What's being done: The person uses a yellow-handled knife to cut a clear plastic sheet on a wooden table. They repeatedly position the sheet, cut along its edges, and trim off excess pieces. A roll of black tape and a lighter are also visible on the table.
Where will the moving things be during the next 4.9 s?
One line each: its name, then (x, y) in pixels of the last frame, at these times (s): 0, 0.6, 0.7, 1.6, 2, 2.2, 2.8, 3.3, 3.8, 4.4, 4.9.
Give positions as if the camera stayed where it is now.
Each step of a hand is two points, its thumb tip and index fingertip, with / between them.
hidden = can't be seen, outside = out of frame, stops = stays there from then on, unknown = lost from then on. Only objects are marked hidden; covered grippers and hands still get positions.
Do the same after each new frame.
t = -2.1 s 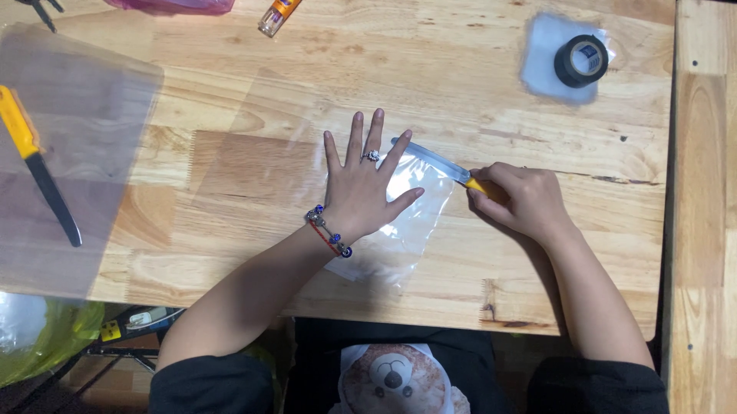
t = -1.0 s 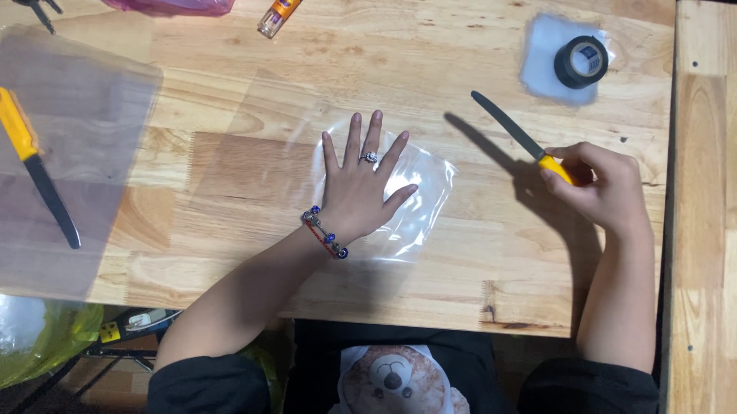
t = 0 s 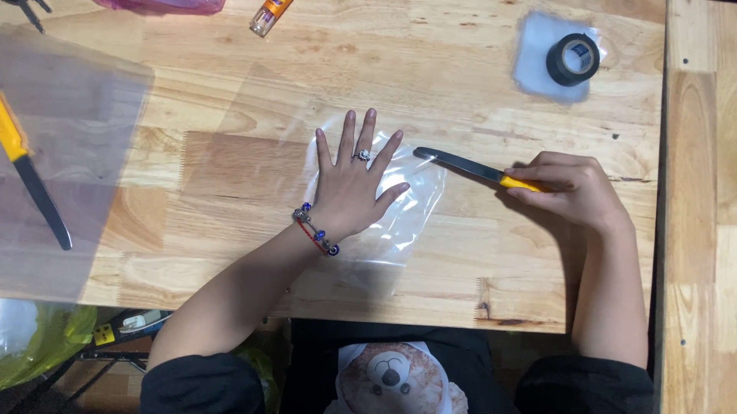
yellow-handled knife: (491, 175) (505, 156) (504, 151) (451, 179) (439, 178) (435, 177) (437, 172) (444, 173) (454, 172) (462, 157) (486, 148)
clear plastic sheet: (334, 184) (334, 184) (334, 185) (350, 205) (350, 208) (349, 209) (348, 208) (350, 207) (350, 207) (364, 216) (366, 215)
right hand: (512, 194)/(510, 173) (528, 169)/(528, 152) (527, 165)/(528, 147) (469, 196)/(474, 180) (474, 204)/(480, 185) (466, 203)/(476, 185) (468, 195)/(482, 183) (474, 195)/(488, 183) (484, 194)/(498, 180) (492, 187)/(506, 173) (521, 176)/(530, 163)

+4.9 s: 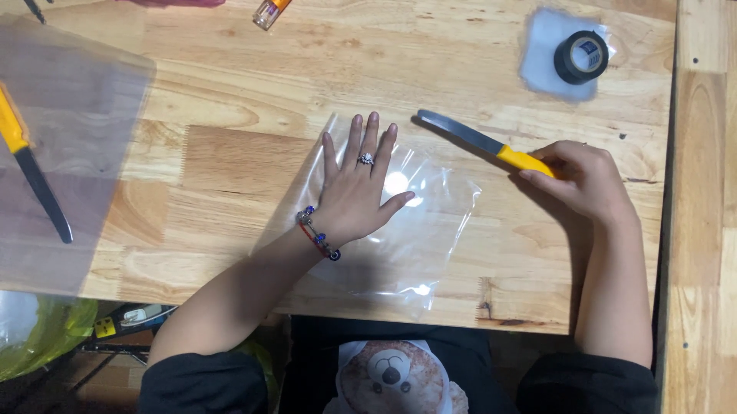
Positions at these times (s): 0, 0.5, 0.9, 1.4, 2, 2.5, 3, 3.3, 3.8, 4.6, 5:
yellow-handled knife: (491, 146) (501, 148) (476, 169) (446, 173) (440, 174) (433, 170) (430, 168) (432, 168) (487, 129) (487, 143) (490, 152)
clear plastic sheet: (368, 213) (371, 216) (372, 219) (383, 230) (383, 222) (375, 214) stops
left hand: (414, 193)/(391, 127) (410, 199)/(399, 129) (415, 201)/(404, 133) (424, 197)/(409, 131) (412, 188)/(402, 136) (410, 186)/(399, 129) unknown
right hand: (525, 175)/(535, 162) (543, 155)/(547, 140) (519, 170)/(518, 155) (488, 185)/(492, 165) (474, 195)/(484, 176) (464, 197)/(476, 184) (463, 193)/(472, 181) (465, 193)/(474, 182) (502, 168)/(525, 167) (524, 158)/(535, 141) (530, 162)/(536, 144)

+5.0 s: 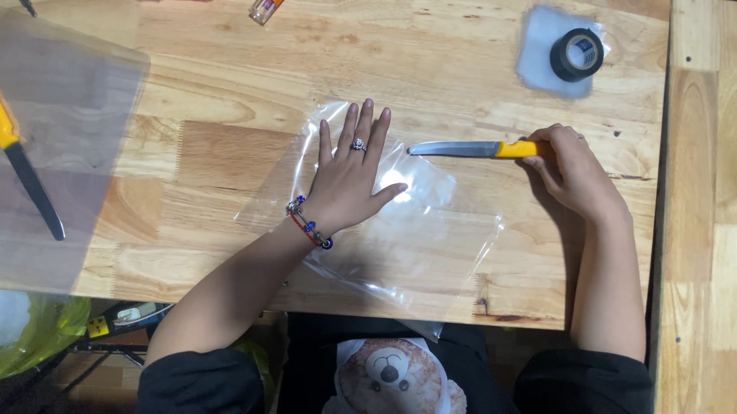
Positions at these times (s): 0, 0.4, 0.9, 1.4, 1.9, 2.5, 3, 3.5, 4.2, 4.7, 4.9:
yellow-handled knife: (487, 149) (474, 158) (444, 167) (431, 165) (427, 168) (424, 162) (421, 161) stops
clear plastic sheet: (373, 215) (373, 215) (380, 225) (391, 230) stops
left hand: (406, 186)/(385, 113) (407, 187)/(388, 114) (398, 174)/(388, 113) (409, 184)/(395, 123) (407, 182)/(393, 124) (415, 203)/(406, 143) stops
right hand: (527, 159)/(533, 141) (514, 166)/(519, 149) (477, 187)/(491, 172) (458, 194)/(476, 182) (458, 202)/(466, 182) (452, 204)/(459, 184) (449, 201)/(455, 185) (449, 199)/(455, 185) stops

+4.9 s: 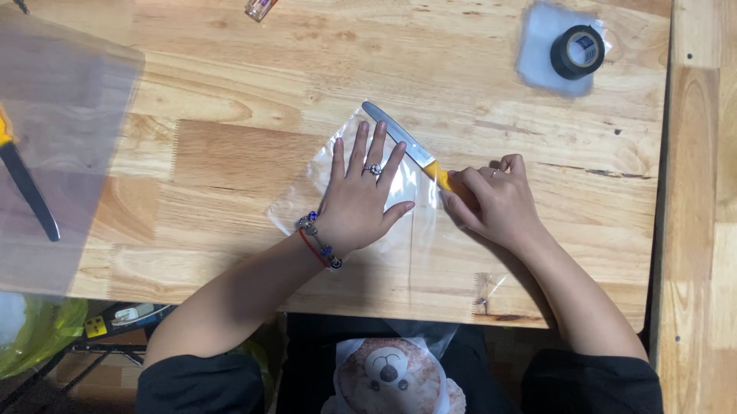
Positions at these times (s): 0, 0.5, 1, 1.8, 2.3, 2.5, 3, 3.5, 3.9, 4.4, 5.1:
yellow-handled knife: (419, 155) (421, 155) (426, 157) (432, 156) (427, 151) (427, 151) (429, 147) (437, 146) (453, 133) (488, 128) (480, 147)
right hand: (447, 194)/(454, 180) (450, 192)/(459, 178) (454, 190)/(463, 178) (460, 191)/(466, 175) (456, 185)/(463, 169) (453, 183)/(456, 166) (455, 176)/(449, 157) (465, 174)/(458, 156) (480, 168)/(474, 147) (525, 149)/(520, 126) (520, 153)/(509, 135)

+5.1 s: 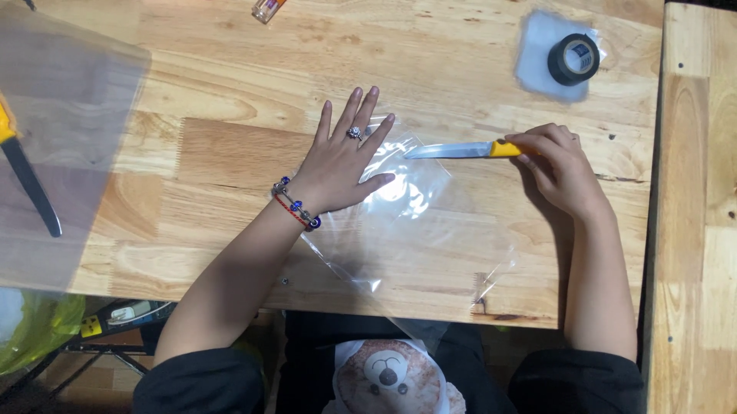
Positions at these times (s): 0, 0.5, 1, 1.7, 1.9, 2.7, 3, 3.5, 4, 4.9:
yellow-handled knife: (479, 149) (432, 144) (429, 142) (429, 134) (428, 134) (428, 131) (430, 132) (462, 114) (496, 102) (554, 82)
clear plastic sheet: (397, 222) (397, 220) (399, 222) (398, 218) (398, 219) (398, 216) (399, 217) (400, 221) (393, 222) (408, 132)
left hand: (395, 176)/(394, 116) (401, 182)/(397, 116) (403, 179)/(394, 114) (402, 176)/(392, 110) (402, 175)/(392, 110) (403, 175)/(392, 108) (403, 175)/(393, 109) (399, 177)/(389, 111) (357, 128)/(365, 100) (302, 66)/(292, 78)
right hand: (518, 156)/(508, 138) (463, 165)/(462, 149) (450, 164)/(458, 154) (453, 160)/(451, 141) (453, 158)/(452, 140) (452, 158)/(450, 137) (451, 159)/(450, 137) (472, 149)/(477, 127) (511, 138)/(515, 114) (554, 113)/(549, 97)

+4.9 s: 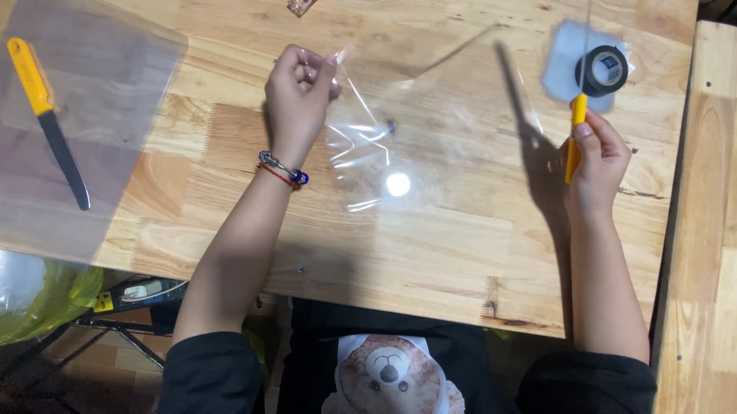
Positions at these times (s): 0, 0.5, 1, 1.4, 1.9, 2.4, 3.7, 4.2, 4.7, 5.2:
yellow-handled knife: (580, 92) (503, 139) (507, 131) (484, 150) (491, 147) (494, 144) (590, 116) (530, 167) (547, 122) (530, 157)
clear plastic sheet: (432, 132) (456, 161) (468, 157) (463, 140) (470, 167) (468, 169) (358, 124) (404, 115) (401, 118) (386, 101)
left hand: (334, 60)/(323, 71) (388, 98)/(365, 117) (393, 111)/(380, 109) (372, 82)/(349, 110) (399, 111)/(389, 125) (405, 171)/(413, 133) (326, 88)/(355, 74) (457, 121)/(451, 131) (435, 225)/(435, 185) (420, 165)/(431, 151)
right hand: (579, 123)/(574, 107) (491, 170)/(477, 160) (504, 158)/(496, 130) (488, 166)/(486, 152) (483, 168)/(502, 162) (482, 165)/(501, 156) (537, 141)/(531, 154) (503, 214)/(483, 233) (506, 154)/(486, 133) (537, 187)/(524, 167)

